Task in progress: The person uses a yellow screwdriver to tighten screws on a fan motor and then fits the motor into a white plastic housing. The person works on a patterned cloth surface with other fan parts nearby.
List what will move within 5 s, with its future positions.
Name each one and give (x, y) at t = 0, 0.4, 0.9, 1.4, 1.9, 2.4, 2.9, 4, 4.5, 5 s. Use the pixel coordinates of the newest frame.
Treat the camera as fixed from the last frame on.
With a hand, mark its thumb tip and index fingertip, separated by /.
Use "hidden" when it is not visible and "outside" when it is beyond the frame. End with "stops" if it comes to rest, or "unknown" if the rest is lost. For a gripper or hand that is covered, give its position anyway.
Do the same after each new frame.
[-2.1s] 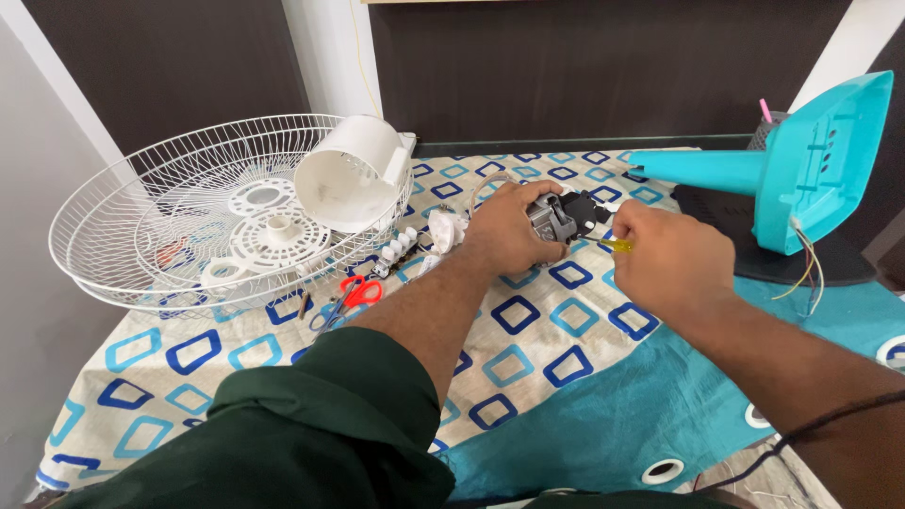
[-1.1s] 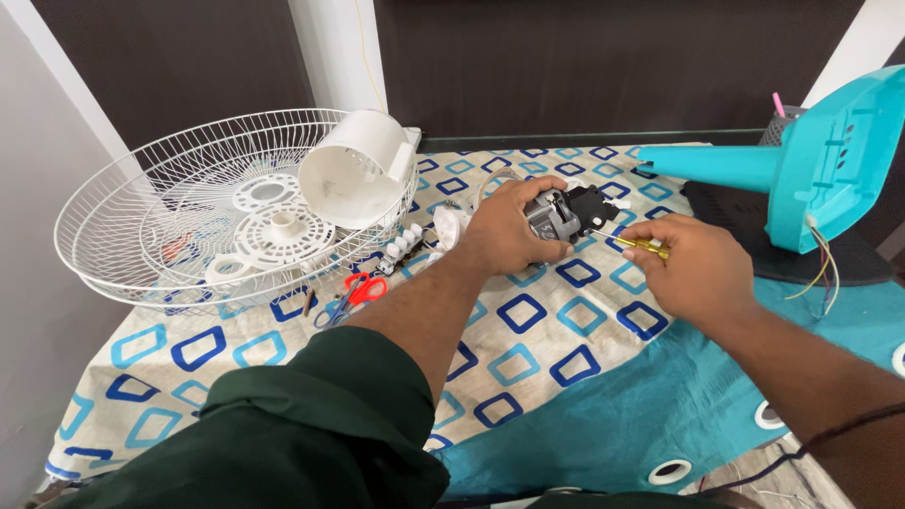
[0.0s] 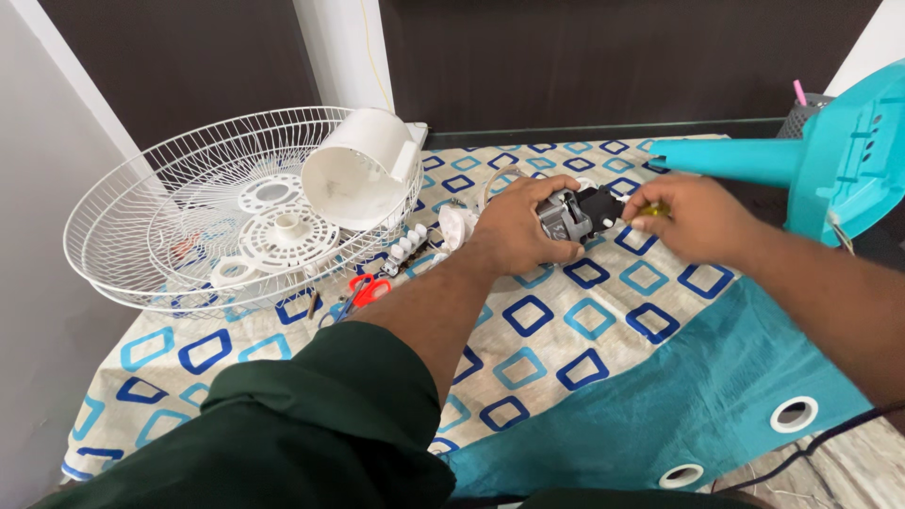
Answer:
yellow screwdriver: (653, 211) (651, 258) (622, 284) (626, 283) (628, 264) (619, 271) (636, 266) (638, 268) (641, 257) (660, 248)
right hand: (633, 226)/(628, 220) (659, 266)/(640, 276) (612, 281)/(611, 292) (612, 272)/(611, 287) (628, 244)/(593, 264) (597, 236)/(602, 257) (636, 229)/(612, 259) (602, 246)/(609, 254) (634, 271)/(641, 257) (644, 253)/(644, 249)

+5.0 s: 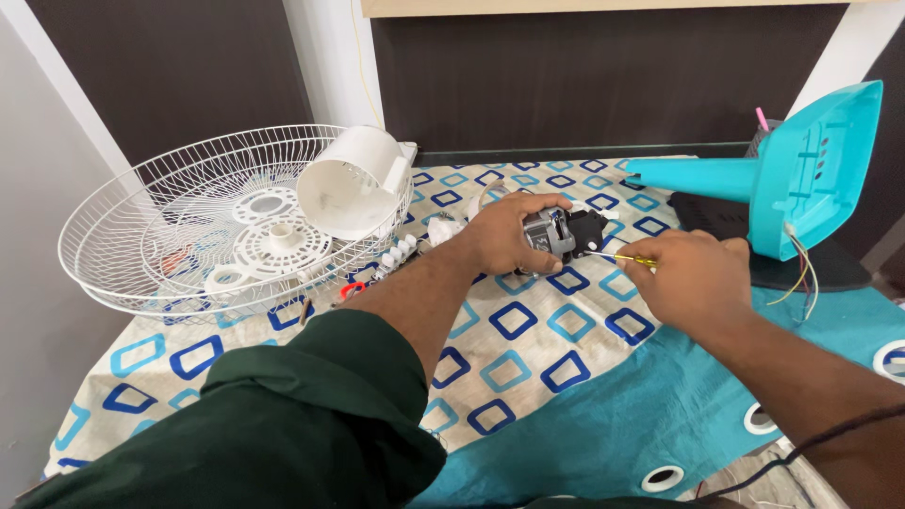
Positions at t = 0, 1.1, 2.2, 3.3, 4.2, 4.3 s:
yellow screwdriver: (639, 260) (618, 267) (610, 303) (616, 272) (627, 264) (619, 262)
right hand: (624, 265)/(624, 261) (608, 276)/(611, 264) (600, 278)/(589, 292) (593, 271)/(604, 276) (620, 279)/(613, 256) (617, 276)/(612, 258)

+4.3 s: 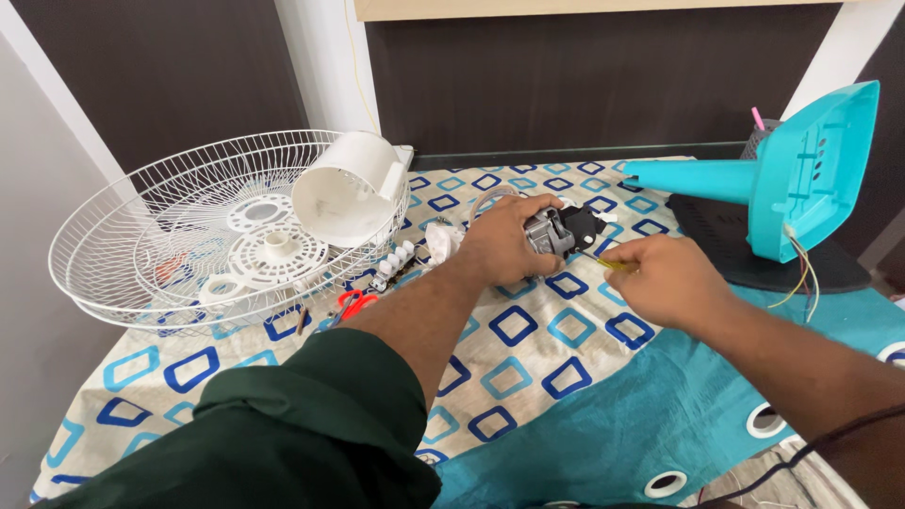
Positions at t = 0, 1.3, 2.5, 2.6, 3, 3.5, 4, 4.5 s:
yellow screwdriver: (615, 264) (607, 259) (625, 276) (612, 270) (607, 266) (611, 259) (618, 264) (598, 254)
right hand: (613, 279)/(608, 260) (623, 265)/(619, 261) (611, 263)/(613, 272) (600, 281)/(606, 277) (608, 267)/(620, 280) (612, 268)/(621, 269) (618, 253)/(602, 266) (613, 268)/(613, 263)

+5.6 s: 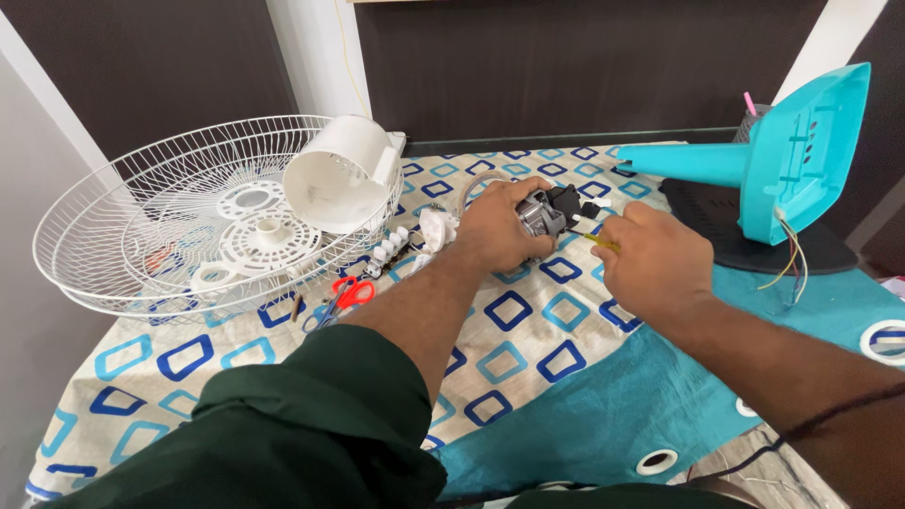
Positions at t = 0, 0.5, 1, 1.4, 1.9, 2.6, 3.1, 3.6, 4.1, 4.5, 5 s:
yellow screwdriver: (602, 242) (605, 234) (602, 238) (595, 239) (589, 236) (601, 233) (590, 237) (596, 237) (601, 240) (604, 243) (618, 255)
right hand: (596, 251)/(608, 246) (598, 246)/(605, 237) (598, 249)/(602, 241) (603, 235)/(622, 255) (596, 233)/(620, 253) (598, 241)/(599, 233) (598, 236)/(612, 241) (600, 229)/(615, 218) (584, 246)/(618, 211) (595, 254)/(614, 214) (613, 268)/(624, 253)

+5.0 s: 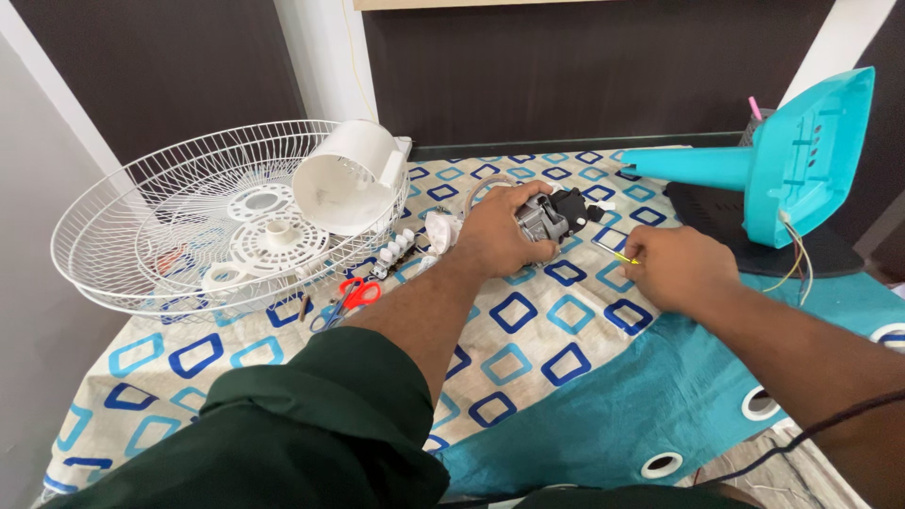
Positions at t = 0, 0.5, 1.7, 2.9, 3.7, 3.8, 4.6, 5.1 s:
yellow screwdriver: (626, 260) hidden (661, 287) hidden hidden hidden hidden (628, 271)
grey and black fan motor: (547, 216) (547, 221) (551, 221) (548, 221) (548, 222) (548, 221) (551, 220) (558, 243)
left hand: (552, 257)/(549, 194) (551, 261)/(549, 193) (552, 261)/(551, 194) (550, 262)/(551, 193) (552, 262)/(552, 193) (552, 262)/(552, 193) (555, 259)/(554, 193) (611, 236)/(565, 210)
right hand: (622, 273)/(632, 258) (577, 234)/(571, 243) (585, 225)/(569, 179) (575, 245)/(573, 253) (578, 239)/(572, 248) (577, 239)/(572, 250) (624, 266)/(638, 247) (630, 281)/(643, 300)

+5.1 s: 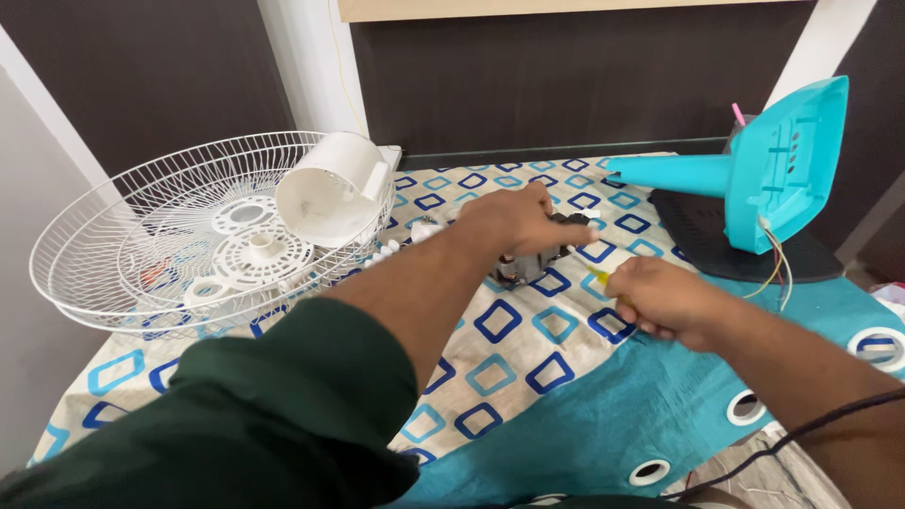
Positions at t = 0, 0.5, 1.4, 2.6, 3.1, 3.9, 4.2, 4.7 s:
yellow screwdriver: (602, 277) (603, 294) (586, 278) (578, 260) (577, 256) (583, 253) (569, 250) (574, 253)
left hand: (585, 243)/(541, 216) (567, 220)/(529, 182) (560, 204)/(513, 191) stops
right hand: (606, 286)/(619, 305) (592, 278)/(588, 296) (586, 262)/(569, 281) (583, 252)/(588, 294) (585, 244)/(608, 282) (579, 266)/(601, 257) (573, 249)/(601, 272) (575, 249)/(600, 276)

